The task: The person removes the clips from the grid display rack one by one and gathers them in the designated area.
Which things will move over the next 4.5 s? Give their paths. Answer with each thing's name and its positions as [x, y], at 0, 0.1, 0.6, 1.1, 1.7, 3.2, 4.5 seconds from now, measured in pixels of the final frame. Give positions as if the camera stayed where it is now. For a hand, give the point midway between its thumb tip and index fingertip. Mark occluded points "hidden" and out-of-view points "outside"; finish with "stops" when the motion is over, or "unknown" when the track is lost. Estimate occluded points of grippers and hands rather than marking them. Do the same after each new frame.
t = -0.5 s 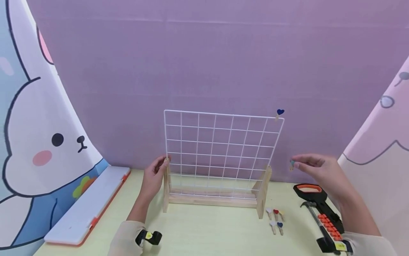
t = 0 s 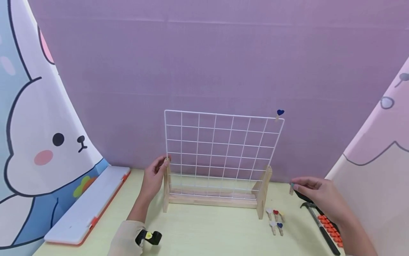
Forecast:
wooden clip with teal heart: [291, 188] [292, 191] [290, 209] [289, 223] [288, 227] stops
right hand: [291, 184] [291, 187] [288, 205] [287, 220] [285, 224] [284, 224] [301, 146]

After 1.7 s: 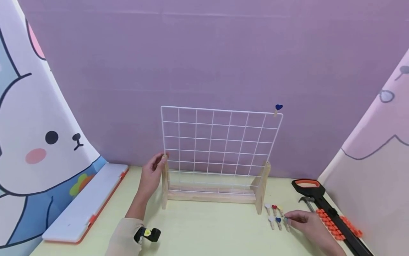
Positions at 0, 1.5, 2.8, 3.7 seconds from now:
right hand: [284, 220] [283, 219] [300, 141] [289, 108]

